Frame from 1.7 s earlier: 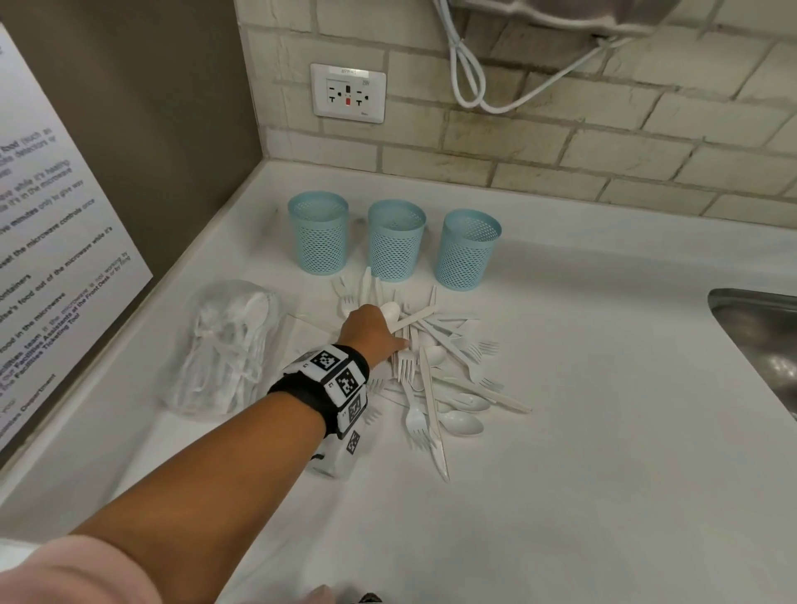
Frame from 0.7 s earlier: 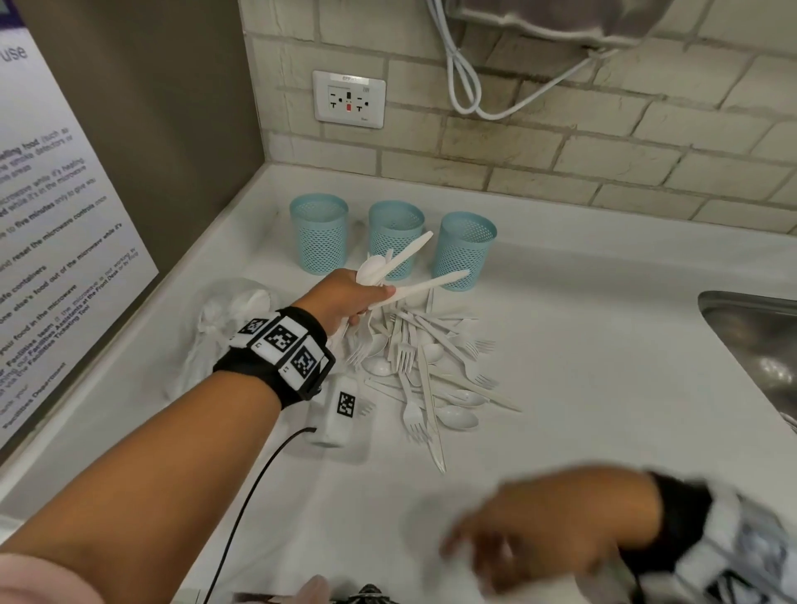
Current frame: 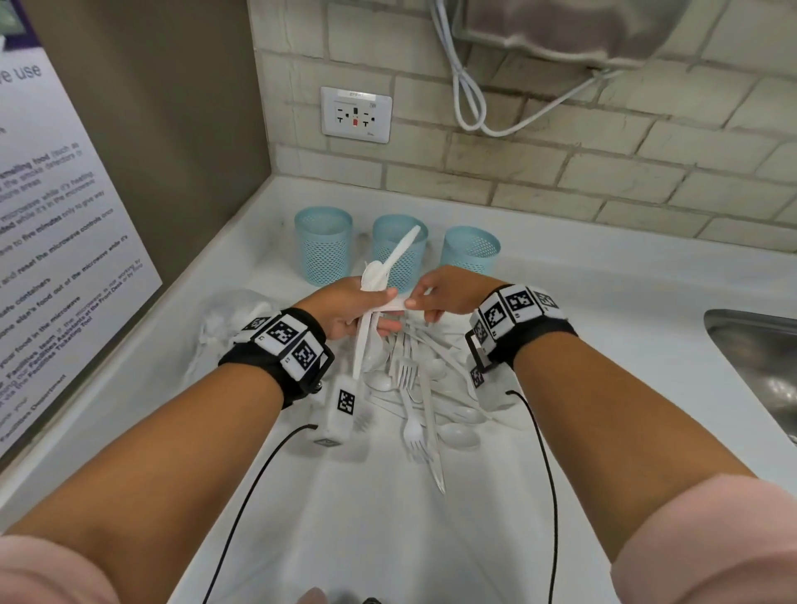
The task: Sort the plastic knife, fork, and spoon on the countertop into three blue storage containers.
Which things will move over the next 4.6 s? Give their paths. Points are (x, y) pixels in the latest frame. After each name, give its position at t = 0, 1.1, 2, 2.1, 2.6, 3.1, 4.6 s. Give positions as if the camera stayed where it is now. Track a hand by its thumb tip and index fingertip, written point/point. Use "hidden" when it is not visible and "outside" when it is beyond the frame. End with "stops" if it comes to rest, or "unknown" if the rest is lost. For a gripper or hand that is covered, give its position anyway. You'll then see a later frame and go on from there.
white plastic knife: (396, 254) (397, 291) (400, 314) (403, 316) (409, 305) (402, 272) (317, 217)
white plastic knife: (398, 304) (443, 261) (406, 298) (406, 299) (410, 305) (402, 272) hidden
white plastic spoon: (369, 305) (374, 320) (365, 297) (366, 299) (368, 302) (348, 284) (335, 267)
white plastic fork: hidden (377, 303) (358, 278) (359, 278) (358, 286) (340, 295) (323, 281)
left hand: (397, 291)/(397, 294) (398, 294)/(397, 313) (382, 283)/(381, 291) (379, 285)/(384, 291) (372, 293)/(380, 286) (354, 279)/(354, 276) (334, 269)/(338, 261)
right hand: (403, 303)/(413, 305) (419, 256)/(423, 261) (398, 286)/(381, 310) (401, 287)/(379, 312) (400, 293)/(386, 307) (396, 261)/(379, 271) (367, 197)/(373, 192)

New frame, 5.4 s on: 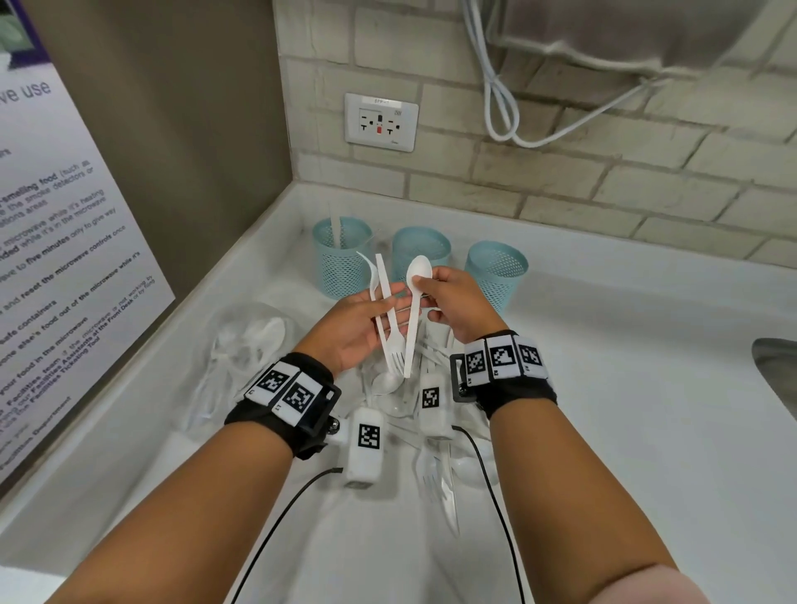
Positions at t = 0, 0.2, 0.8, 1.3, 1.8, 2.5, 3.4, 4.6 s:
white plastic spoon: (415, 305) (421, 303) (527, 244) (511, 253) stops
white plastic fork: (376, 305) (377, 307) (388, 304) (391, 305) (360, 308) (373, 313) (379, 325) (424, 243)
white plastic fork: (390, 315) (391, 312) (402, 310) (412, 312) (403, 310) (402, 319) (385, 336) (443, 239)
left hand: (396, 301)/(411, 285) (396, 302)/(406, 288) (407, 294)/(417, 286) (413, 300)/(417, 287) (368, 281)/(374, 279) (390, 289)/(400, 310) (393, 307)/(406, 319) (376, 335)/(363, 315)
right hand: (416, 279)/(413, 279) (432, 281)/(432, 265) (562, 225)/(555, 221) (439, 261)/(441, 263) (417, 326)/(407, 323) (423, 309)/(418, 302) (399, 275)/(381, 274) (462, 224)/(452, 215)

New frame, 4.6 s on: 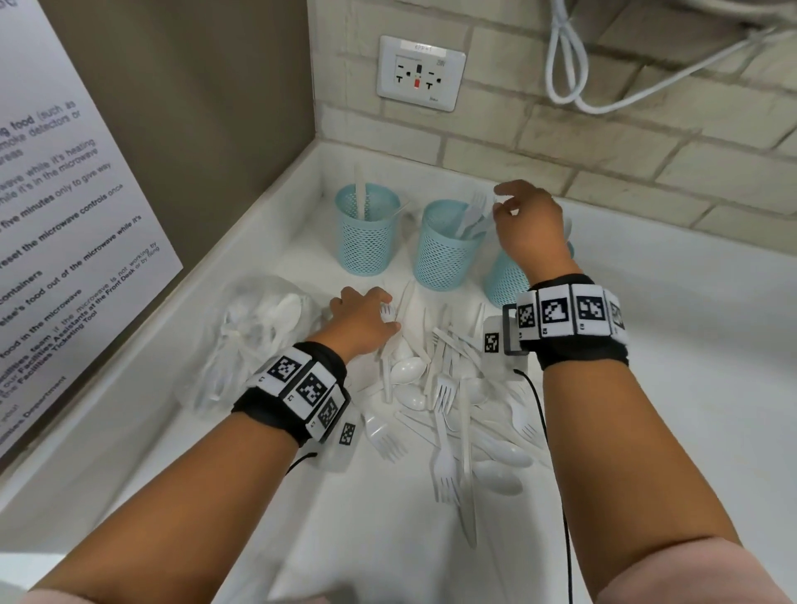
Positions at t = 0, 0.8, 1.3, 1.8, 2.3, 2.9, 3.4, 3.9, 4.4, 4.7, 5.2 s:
pair of white plastic knives: hidden (407, 313) (418, 321) (415, 317) (422, 288) (403, 311) (402, 316) (415, 283) (410, 293) (415, 293) (404, 294)
white plastic spoon: hidden hidden hidden hidden hidden hidden hidden (442, 286) (425, 296) (419, 304) (416, 295)
white plastic fork: hidden hidden hidden hidden hidden (464, 319) (468, 317) (478, 254) (446, 273) (444, 268) (430, 266)
white plastic fork: hidden hidden hidden hidden hidden hidden hidden (480, 287) (451, 313) (441, 319) (427, 303)
left hand: (398, 318)/(384, 294) (385, 331)/(386, 320) (389, 333)/(389, 324) (400, 332)/(396, 331) (413, 300)/(415, 297) (407, 309)/(408, 316) (413, 316)/(416, 320) (428, 286)/(439, 287) (439, 306)/(445, 288) (441, 315)/(442, 292) (433, 312)/(433, 295)
right hand: (506, 201)/(494, 190) (503, 371)/(513, 342) (491, 384)/(498, 350) (479, 361)/(511, 365) (482, 334)/(497, 347) (466, 319)/(487, 337) (474, 322)/(479, 333) (456, 262)/(446, 259) (425, 281)/(413, 291) (425, 277)/(411, 289) (414, 275)/(401, 289)

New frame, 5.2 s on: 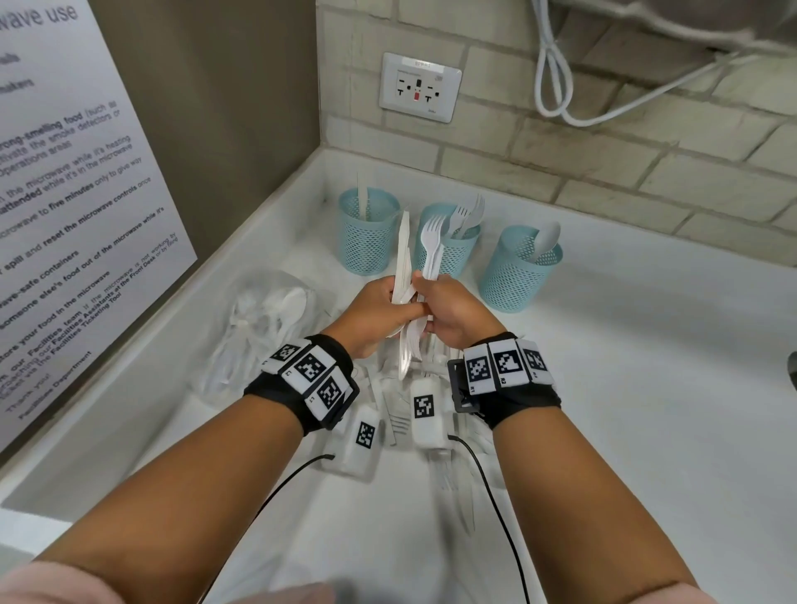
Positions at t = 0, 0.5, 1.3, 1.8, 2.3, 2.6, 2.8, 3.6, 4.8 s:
pair of white plastic knives: (403, 289) (398, 293) (400, 301) (391, 298) (388, 294) (377, 290) (366, 280) (374, 256) (374, 280)
white plastic spoon: (415, 290) (412, 281) (408, 300) (402, 300) (400, 299) (388, 289) (383, 268) (393, 253) (386, 281)
white plastic fork: (428, 264) (432, 264) (440, 270) (491, 261) (476, 289) (480, 293) (478, 305) (431, 309) hidden
white plastic fork: (425, 299) (420, 305) (424, 312) (414, 314) (412, 309) (431, 289) (423, 288) (425, 300) hidden
left hand: (431, 306)/(431, 290) (422, 306)/(426, 294) (421, 314)/(431, 308) (412, 314)/(422, 304) (413, 306)/(417, 294) (403, 297)/(409, 287) (394, 298)/(393, 279) (402, 277)/(400, 272) (364, 244)/(400, 264)
right hand: (413, 272)/(400, 285) (438, 240)/(439, 235) (470, 227)/(468, 206) (520, 226)/(517, 230) (443, 259)/(451, 270) (458, 262)/(466, 263) (460, 276)/(468, 280) (408, 306)/(424, 319) (433, 199)/(424, 191)

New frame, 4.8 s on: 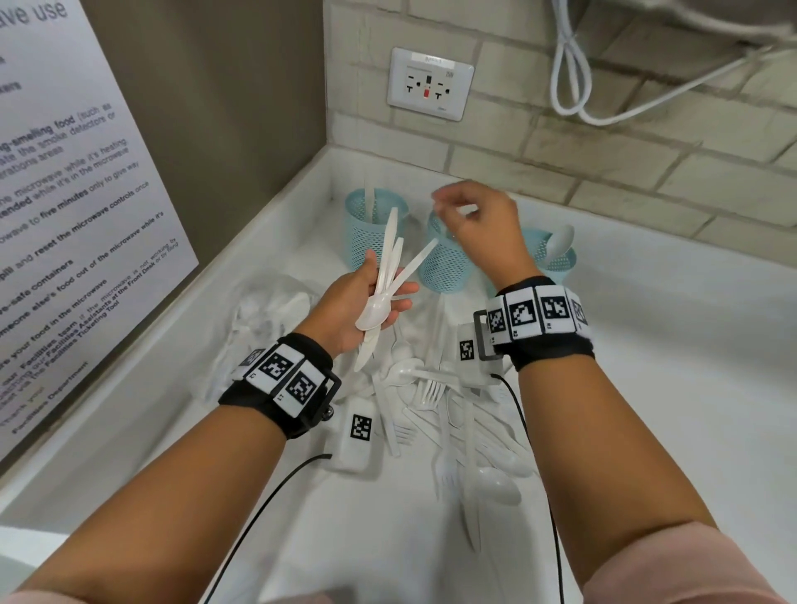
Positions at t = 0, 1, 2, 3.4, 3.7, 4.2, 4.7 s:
pair of white plastic knives: (380, 286) (393, 298) (400, 303) (430, 270) (396, 278) (404, 297) (424, 162)
white plastic spoon: (392, 288) (440, 287) hidden (566, 254) stops
left hand: (370, 249)/(407, 270) (405, 265)/(420, 287) (408, 290)/(418, 287) (397, 294)/(412, 296) (367, 261)/(372, 261) (391, 266)/(391, 265) (389, 321)/(377, 314)
right hand: (442, 203)/(432, 194) (456, 292)/(451, 292) (544, 227)/(572, 200) (469, 243)/(471, 229) (447, 298)/(440, 289) (398, 299)/(397, 299) (424, 160)/(423, 163)

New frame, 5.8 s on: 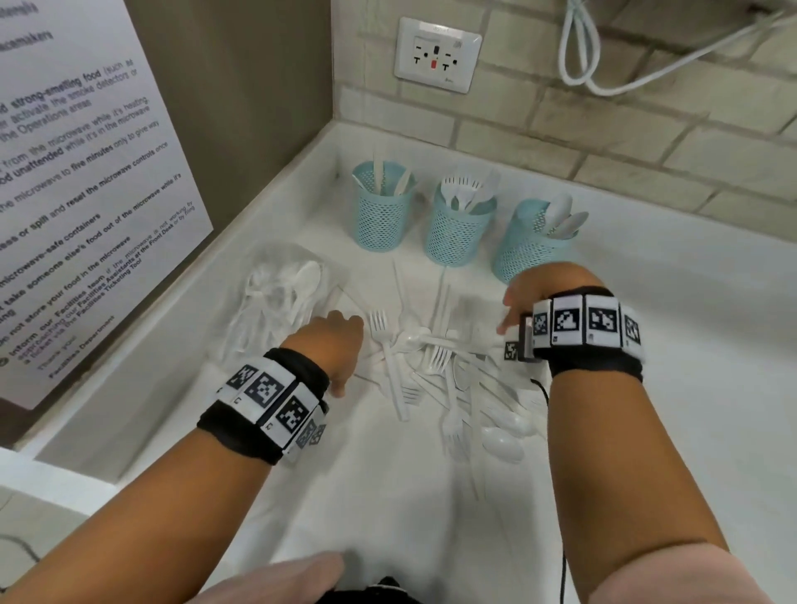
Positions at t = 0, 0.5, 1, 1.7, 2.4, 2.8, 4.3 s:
bunch of white plastic cutlery: (390, 364) (403, 358) (403, 349) (406, 330) (428, 300) (421, 297) (403, 296)
white plastic spoon: hidden hidden (480, 355) (509, 340) (479, 266) (456, 278) (463, 264)
left hand: (337, 398)/(352, 339) (355, 371)/(365, 350) (381, 358)/(379, 357) (390, 339)/(396, 346) (444, 316)/(464, 317) (447, 310)/(458, 306) (424, 305)/(432, 293)
right hand: (494, 331)/(510, 313) (494, 394)/(530, 380) (471, 386)/(500, 369) (483, 321)/(492, 305) (458, 287)/(449, 277) (441, 284)/(432, 290) (454, 259)/(467, 262)

